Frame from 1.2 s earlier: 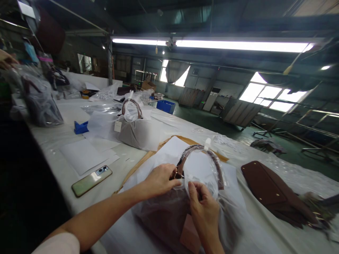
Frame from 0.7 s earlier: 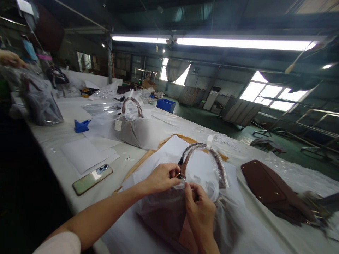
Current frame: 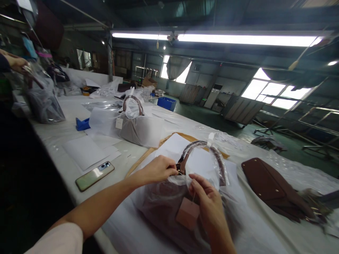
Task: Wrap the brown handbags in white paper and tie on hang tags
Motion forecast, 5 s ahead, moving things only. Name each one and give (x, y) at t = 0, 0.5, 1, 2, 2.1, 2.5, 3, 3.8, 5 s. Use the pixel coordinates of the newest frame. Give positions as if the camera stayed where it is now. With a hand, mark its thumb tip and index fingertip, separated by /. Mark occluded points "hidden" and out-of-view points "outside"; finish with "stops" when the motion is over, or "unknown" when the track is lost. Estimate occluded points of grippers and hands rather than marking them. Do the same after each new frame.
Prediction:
beige paper hang tag with string: (188, 214) (187, 207) (185, 214) (171, 194) (171, 194) hidden hidden (176, 194) (177, 190)
left hand: (177, 171)/(175, 173) (181, 178)/(180, 183) (181, 179)/(179, 185) (178, 176)/(178, 173) (177, 176)/(179, 171) (177, 177)/(178, 181) (181, 175)/(181, 177) stops
right hand: (191, 179)/(187, 175) (186, 197)/(185, 183) (189, 198)/(183, 190) (184, 178)/(184, 173) (184, 178)/(184, 172) (183, 178)/(182, 176) (184, 181)/(183, 178) (185, 182)/(187, 175) (183, 178)/(186, 173)

